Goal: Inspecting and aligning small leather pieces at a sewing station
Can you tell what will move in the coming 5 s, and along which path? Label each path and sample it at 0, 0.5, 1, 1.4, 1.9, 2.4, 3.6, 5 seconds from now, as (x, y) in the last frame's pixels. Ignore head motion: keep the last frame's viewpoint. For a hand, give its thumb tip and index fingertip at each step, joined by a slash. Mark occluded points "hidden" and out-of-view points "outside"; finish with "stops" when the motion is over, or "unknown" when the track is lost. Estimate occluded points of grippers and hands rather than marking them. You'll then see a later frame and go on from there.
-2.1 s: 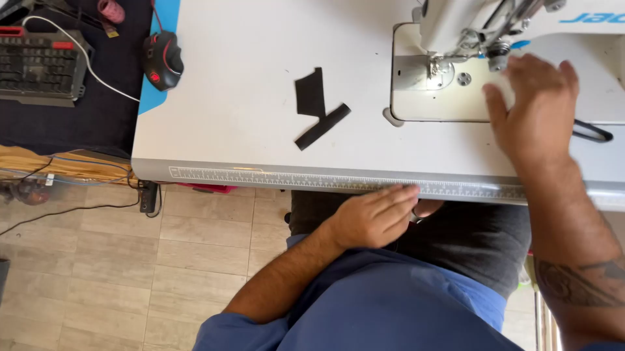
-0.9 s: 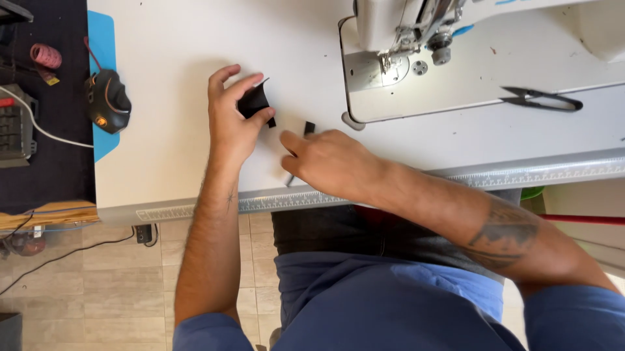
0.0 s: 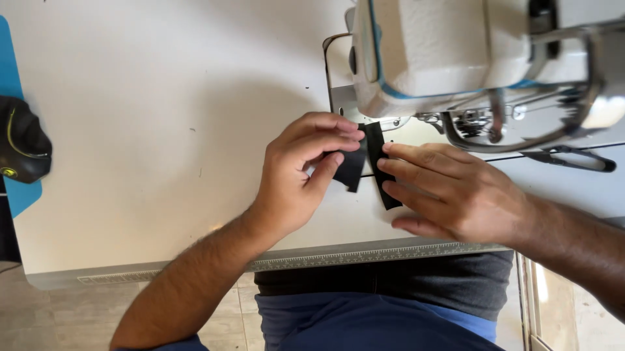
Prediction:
angular black leather piece: (352, 162) (362, 170) (363, 169) (366, 173) (364, 175) (366, 173) (369, 176) (370, 177)
left hand: (338, 147)/(357, 145) (358, 169)/(375, 169) (362, 155)/(363, 151) (369, 162)/(359, 162) (365, 168)/(362, 167) (366, 165)/(362, 163) (368, 195)/(363, 163) (381, 200)/(364, 168)
right hand: (391, 224)/(390, 187) (390, 227)/(385, 188) (390, 230)/(394, 201) (392, 221)/(392, 190) (392, 203)/(395, 176) (387, 217)/(391, 181) (386, 215)/(390, 183) (384, 213)/(388, 185)

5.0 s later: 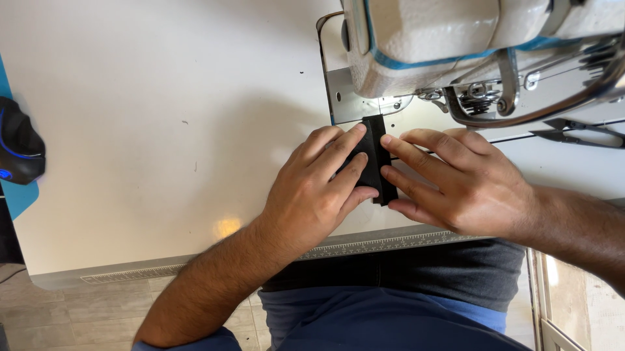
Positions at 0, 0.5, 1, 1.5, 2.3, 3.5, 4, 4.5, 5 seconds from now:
right hand: (385, 201)/(389, 171) (386, 201)/(390, 171) (393, 202)/(395, 145) (387, 210)/(386, 151) (385, 197)/(389, 159) (383, 199)/(389, 156) (392, 202)/(400, 152) (386, 204)/(383, 156) (381, 199)/(374, 154)

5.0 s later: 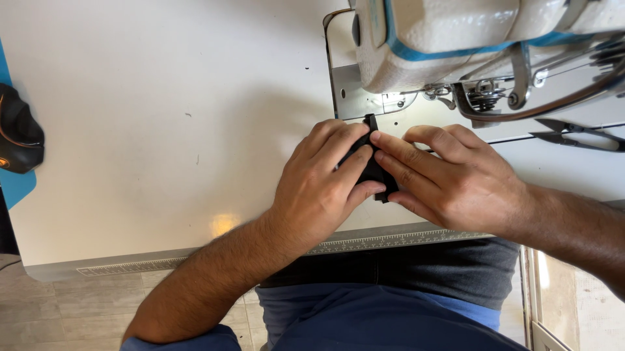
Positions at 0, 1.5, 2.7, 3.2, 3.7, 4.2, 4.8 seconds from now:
angular black leather piece: (371, 166) (366, 164) (374, 161) (377, 161) (379, 162) (382, 151) (382, 145)
narrow black leather strip: (381, 160) (379, 159) (389, 155) (392, 154) (392, 155) (393, 144) (393, 137)
left hand: (389, 181)/(369, 147) (378, 192)/(357, 158) (380, 129)/(377, 127) (384, 127)/(375, 134) (383, 132)/(367, 144) (383, 119)/(369, 135) (384, 108)/(369, 124)
right hand: (382, 195)/(376, 150) (395, 175)/(381, 160) (400, 171)/(388, 155) (406, 168)/(391, 153) (401, 173)/(392, 151) (405, 157)/(395, 133) (409, 144)/(391, 118)

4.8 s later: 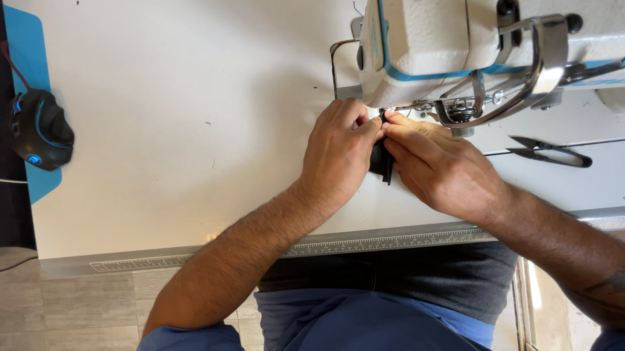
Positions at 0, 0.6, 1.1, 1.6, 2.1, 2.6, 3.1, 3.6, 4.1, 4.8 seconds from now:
narrow black leather strip: (386, 147) (388, 152) (392, 152) stops
left hand: (379, 124)/(366, 137) (380, 130)/(386, 122) (376, 134)/(377, 130) (380, 135)/(380, 125) (378, 136)/(376, 128) (375, 131)/(378, 125) (375, 132)/(380, 122) (364, 134)/(384, 122) (360, 132)/(386, 123) (378, 139)/(375, 131)
right hand: (400, 153)/(385, 131) (397, 157)/(388, 135) (400, 164)/(395, 149) (401, 158)/(395, 146) (400, 157)/(393, 145) (409, 151)/(400, 147) (410, 149)/(403, 147) (408, 150)/(401, 144) (407, 147)/(398, 142) (411, 144)/(394, 141)

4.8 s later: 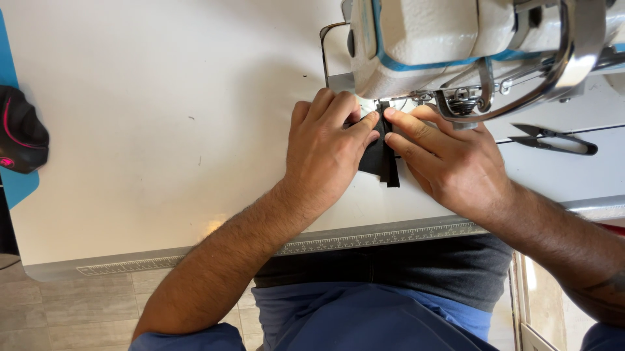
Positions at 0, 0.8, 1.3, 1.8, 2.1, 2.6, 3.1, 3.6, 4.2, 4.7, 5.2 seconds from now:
angular black leather piece: (372, 150) (372, 147) (371, 144) (371, 143) (371, 142) (370, 143) (374, 139) (376, 141) (376, 140) (375, 135) (373, 135)
left hand: (372, 130)/(368, 122) (371, 117)/(375, 105) (371, 120)/(372, 106) (374, 116)/(372, 104) (373, 116)/(371, 102) (372, 117)/(369, 106) (376, 166)/(378, 157) (383, 153)/(374, 152) (384, 150)/(378, 156) (376, 149)/(381, 152) (371, 152)/(383, 153)
right hand: (408, 136)/(389, 133) (405, 137)/(389, 126) (405, 138)/(389, 123) (405, 138)/(387, 122) (406, 139)/(386, 120) (403, 141)/(387, 121) (413, 189)/(403, 186) (407, 173)/(399, 176) (408, 169)/(410, 171) (397, 138)/(396, 138) (395, 137)/(392, 137)

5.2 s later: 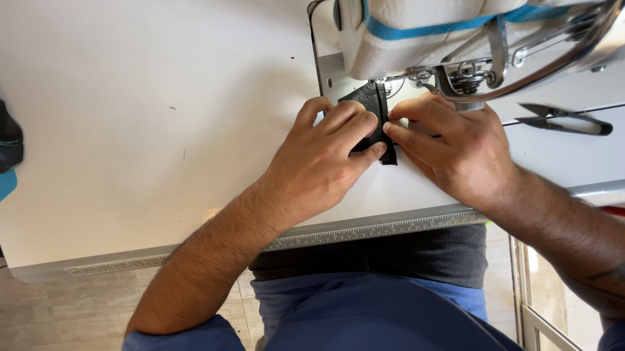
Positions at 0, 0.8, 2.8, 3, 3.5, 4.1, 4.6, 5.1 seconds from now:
left hand: (366, 141)/(378, 142) (366, 166)/(377, 149) (369, 172)/(381, 151) stops

